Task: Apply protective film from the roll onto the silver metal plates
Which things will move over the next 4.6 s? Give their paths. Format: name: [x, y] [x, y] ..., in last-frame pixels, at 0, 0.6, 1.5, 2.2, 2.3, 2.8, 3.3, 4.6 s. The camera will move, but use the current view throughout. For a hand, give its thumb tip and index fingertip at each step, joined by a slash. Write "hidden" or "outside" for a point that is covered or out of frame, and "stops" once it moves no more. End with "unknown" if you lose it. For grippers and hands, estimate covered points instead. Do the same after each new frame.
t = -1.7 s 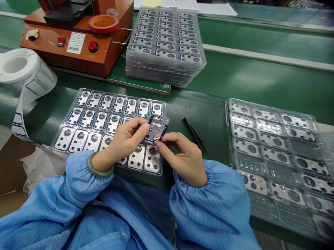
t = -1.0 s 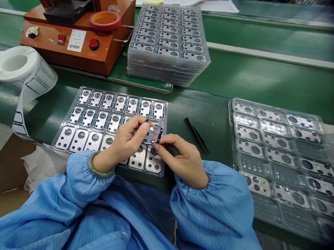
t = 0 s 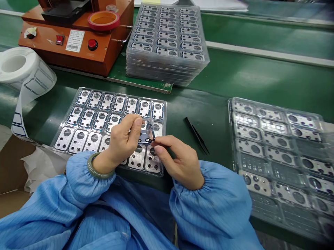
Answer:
silver metal plate: [146, 133] [146, 134] [146, 136] [149, 148] [149, 149] [147, 154] [148, 155] [154, 153]
left hand: [140, 121]/[145, 124] [142, 120]/[145, 126] [143, 121]/[147, 130] [152, 130]/[151, 141] [154, 133]/[150, 142] [156, 133]/[147, 144] [157, 135]/[146, 144] [152, 136]/[147, 143]
right hand: [156, 146]/[152, 143] [156, 144]/[151, 138] [152, 141]/[153, 151] [158, 138]/[157, 146] [157, 138]/[157, 147] [152, 142]/[154, 151] [152, 141]/[155, 150] [162, 137]/[158, 147]

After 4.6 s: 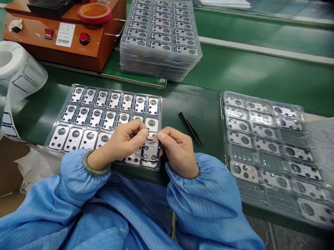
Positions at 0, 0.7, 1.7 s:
silver metal plate: [150, 147] [141, 125] [153, 126]
left hand: [148, 130]/[143, 138] [134, 113]/[132, 122] [140, 115]/[139, 120]
right hand: [157, 132]/[153, 142] [148, 136]/[148, 139] [157, 128]/[160, 122]

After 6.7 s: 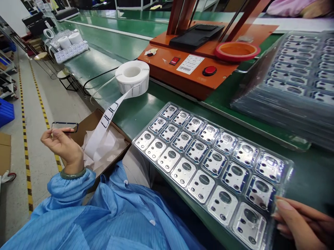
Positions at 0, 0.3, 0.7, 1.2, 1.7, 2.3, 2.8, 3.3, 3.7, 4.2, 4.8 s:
blue-edged protective film piece: [65, 127] [136, 129] [219, 177] [234, 195] [252, 200] [277, 240] [259, 237] [257, 234] [257, 233] [256, 232] [254, 232]
left hand: [56, 129]/[54, 131] [138, 134]/[131, 123] [211, 177]/[212, 157] [226, 193]/[229, 168] [228, 195]/[231, 189] [257, 234]/[252, 233] [246, 232]/[239, 233] [245, 232]/[239, 233] [246, 233]/[237, 232] [245, 232]/[237, 232] [242, 231]/[237, 231]

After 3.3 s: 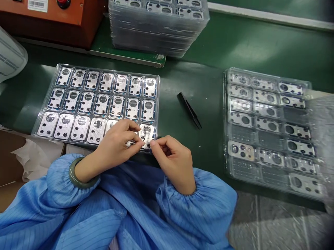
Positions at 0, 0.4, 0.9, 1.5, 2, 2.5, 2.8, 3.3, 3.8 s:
silver metal plate: [146, 136] [146, 136] [146, 136] [146, 136] [146, 136] [146, 137] [148, 137] [149, 133] [149, 122]
blue-edged protective film piece: [148, 136] [148, 135] [148, 135] [147, 135] [148, 137] [146, 138] [149, 136] [152, 135] [152, 126]
left hand: [141, 140]/[140, 143] [142, 140]/[139, 143] [142, 140]/[139, 143] [141, 141]/[139, 143] [139, 143]/[139, 144] [137, 143]/[139, 144] [138, 144]/[139, 143] [138, 143]/[139, 138] [136, 136]/[141, 127]
right hand: [152, 142]/[153, 151] [153, 141]/[153, 150] [152, 141]/[153, 150] [152, 143]/[150, 148] [150, 147]/[150, 150] [149, 148]/[151, 150] [152, 145]/[154, 147] [152, 145]/[154, 145] [149, 137]/[152, 136]

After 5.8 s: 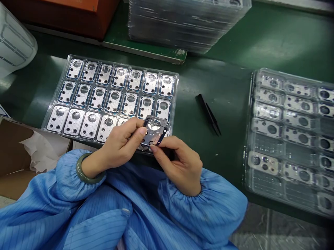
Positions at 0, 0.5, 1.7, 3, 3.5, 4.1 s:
silver metal plate: [155, 131] [155, 132] [147, 137] [145, 137] stops
blue-edged protective film piece: [156, 131] [155, 132] [148, 137] [146, 137] stops
left hand: [146, 129]/[143, 137] [146, 129]/[144, 136] [142, 126]/[144, 134] [139, 125]/[143, 133] stops

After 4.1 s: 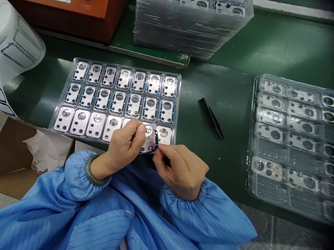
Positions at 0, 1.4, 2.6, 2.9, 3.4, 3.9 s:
silver metal plate: [148, 138] [145, 137] [150, 145] [148, 145] [146, 146] [144, 134]
blue-edged protective film piece: [149, 138] [146, 137] [151, 143] [149, 144] [147, 145] [144, 134]
left hand: [144, 126]/[146, 133] [139, 124]/[144, 131] [150, 132]/[150, 141] [153, 136]/[152, 138] [144, 136]/[151, 142] [142, 119]/[142, 124]
right hand: [158, 150]/[156, 146] [161, 148]/[156, 144] [157, 144]/[156, 149] [152, 147]/[153, 151] [151, 148]/[151, 154] [152, 151]/[151, 149]

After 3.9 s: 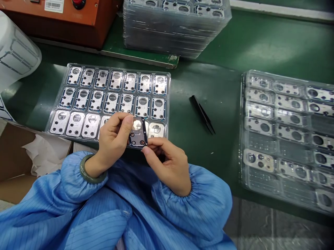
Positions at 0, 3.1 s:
silver metal plate: [138, 133] [157, 130]
blue-edged protective film piece: [138, 133] [157, 130]
white roll of protective film: [16, 49] outside
left hand: [133, 117]/[134, 122] outside

